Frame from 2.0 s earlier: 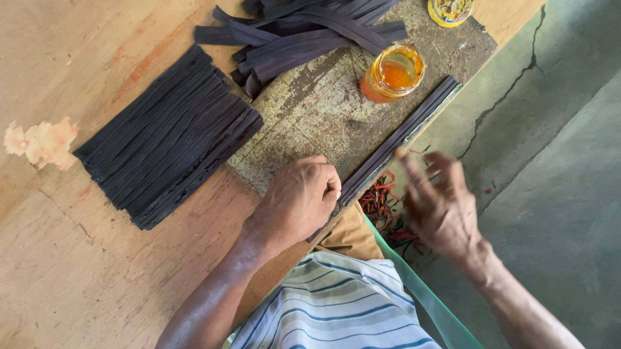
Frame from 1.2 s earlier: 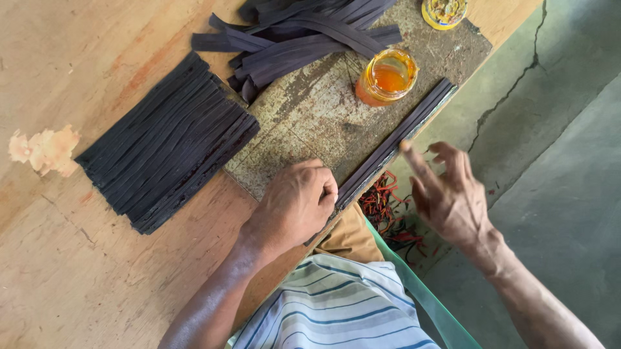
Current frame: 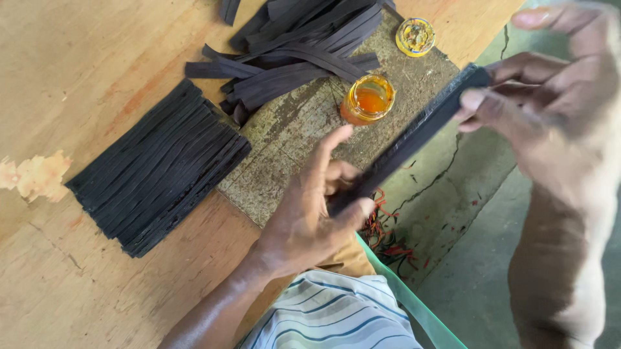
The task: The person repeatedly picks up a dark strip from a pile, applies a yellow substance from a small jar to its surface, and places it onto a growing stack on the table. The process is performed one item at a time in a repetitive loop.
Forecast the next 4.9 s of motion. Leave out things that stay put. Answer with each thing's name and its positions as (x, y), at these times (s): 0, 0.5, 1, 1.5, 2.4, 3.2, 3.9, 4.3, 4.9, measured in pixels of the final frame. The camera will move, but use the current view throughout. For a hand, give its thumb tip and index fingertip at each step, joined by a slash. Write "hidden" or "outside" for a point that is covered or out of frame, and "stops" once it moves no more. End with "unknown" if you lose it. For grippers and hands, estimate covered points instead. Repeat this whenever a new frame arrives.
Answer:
dark fabric strip: (409, 139) (384, 152) (382, 150) (379, 149) (382, 149) (382, 150) (377, 156) stops
left hand: (370, 206)/(347, 128) (344, 197)/(324, 146) (340, 196)/(322, 149) (337, 197)/(320, 159) (344, 205)/(323, 170) (343, 205)/(326, 172) (320, 154)/(295, 126) (323, 145)/(314, 128) (331, 148)/(319, 128)
right hand: (477, 92)/(515, 44) (438, 104)/(472, 74) (464, 101)/(484, 71) (451, 129)/(467, 77) (403, 140)/(456, 76) (403, 137)/(457, 75) (420, 145)/(429, 87) (389, 138)/(372, 95) (406, 132)/(388, 99)

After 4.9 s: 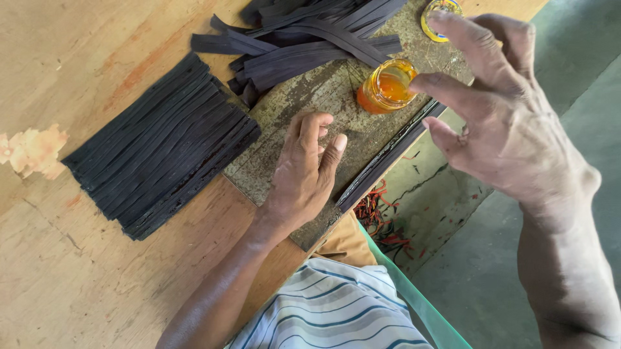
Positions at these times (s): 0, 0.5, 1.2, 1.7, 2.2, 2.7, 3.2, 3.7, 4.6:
left hand: (344, 141)/(333, 118) (358, 131)/(346, 105) (360, 133)/(347, 106) (359, 134)/(346, 106) (358, 133)/(347, 107) (354, 132)/(345, 107) (344, 130)/(343, 131) (340, 129)/(343, 124) (347, 127)/(349, 119)
right hand: (430, 129)/(416, 91) (484, 167)/(539, 100) (421, 169)/(451, 97) (418, 168)/(454, 93) (396, 216)/(384, 176) (393, 222)/(372, 187) (379, 241)/(360, 213) (409, 129)/(388, 92) (426, 188)/(458, 111)

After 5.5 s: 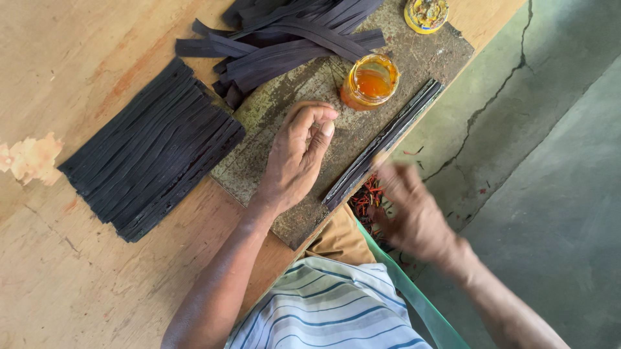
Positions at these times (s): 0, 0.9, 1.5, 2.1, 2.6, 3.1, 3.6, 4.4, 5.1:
dark fabric strip: (382, 144) (382, 144) (382, 144) (383, 147) (420, 147) (231, 180) (175, 173) (180, 171) (182, 179)
left hand: (331, 124)/(335, 117) (332, 122)/(335, 118) (345, 147)/(349, 131) (356, 146)/(345, 144) (291, 199)/(315, 142) (168, 225)/(141, 180) (114, 218)/(69, 192) (120, 220)/(61, 200) (204, 184)/(192, 148)
right hand: (373, 216)/(376, 159) (376, 234)/(345, 198) (449, 89)/(482, 50) (448, 109)/(476, 47) (504, 109)/(508, 99) (267, 132)/(234, 55) (224, 111)/(197, 59) (227, 113)/(205, 65) (270, 149)/(246, 91)

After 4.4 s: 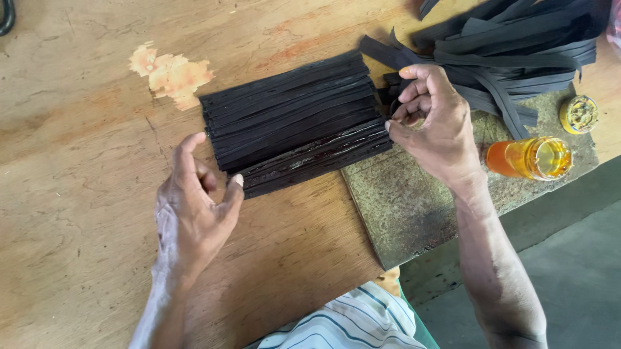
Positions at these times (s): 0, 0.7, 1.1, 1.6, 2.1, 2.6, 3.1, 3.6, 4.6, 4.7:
dark fabric strip: (477, 75) (477, 75) (477, 75) (484, 91) (475, 101) outside (607, 237) (521, 217) (528, 219) (526, 220)
left hand: (235, 178)/(197, 137) (371, 189)/(393, 156) (465, 154)/(496, 127) (499, 110)/(526, 84) (492, 113)/(504, 104) (608, 158)/(614, 156) (559, 261)/(566, 254) (488, 244)/(480, 230) (468, 247)/(464, 223) (460, 251)/(453, 222)
right hand: (391, 125)/(404, 77) (455, 186)/(504, 140) (523, 219)/outside (554, 228)/outside (561, 228)/outside outside outside (570, 194)/outside (571, 210)/outside (554, 205)/outside

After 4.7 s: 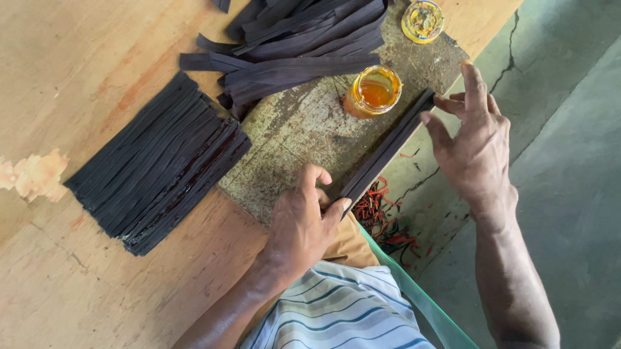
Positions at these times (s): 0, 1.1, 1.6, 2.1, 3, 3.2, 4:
left hand: (346, 203)/(326, 179) (346, 203)/(332, 178) (361, 186)/(354, 163) (354, 174)/(351, 144) stops
right hand: (423, 118)/(469, 63) (408, 130)/(489, 56) (415, 126)/(476, 62) (393, 137)/(379, 95) (480, 144)/(507, 98) (462, 166)/(510, 108) (408, 172)/(436, 97)

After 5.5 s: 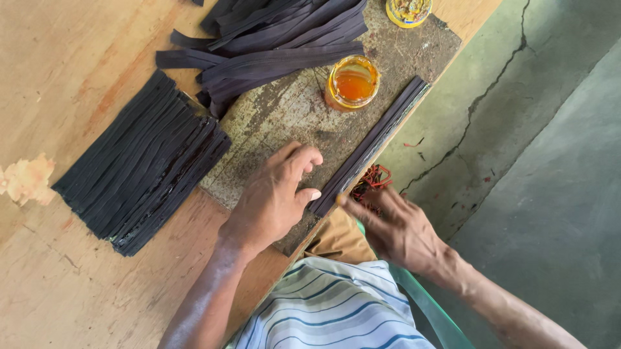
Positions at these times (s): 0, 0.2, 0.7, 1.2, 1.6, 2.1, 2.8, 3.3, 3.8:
left hand: (317, 195)/(319, 165) (317, 197)/(319, 167) (319, 195)/(318, 167) (319, 198)/(321, 169) (318, 199)/(318, 168) (319, 196)/(322, 157) (319, 199)/(322, 161) (315, 208)/(306, 208) (318, 204)/(311, 206)
right hand: (371, 221)/(353, 182) (368, 215)/(359, 173) (377, 242)/(341, 204) (400, 171)/(389, 125) (373, 125)/(354, 93) (451, 141)/(459, 100) (373, 227)/(367, 171) (378, 219)/(359, 181) (377, 240)/(344, 206)

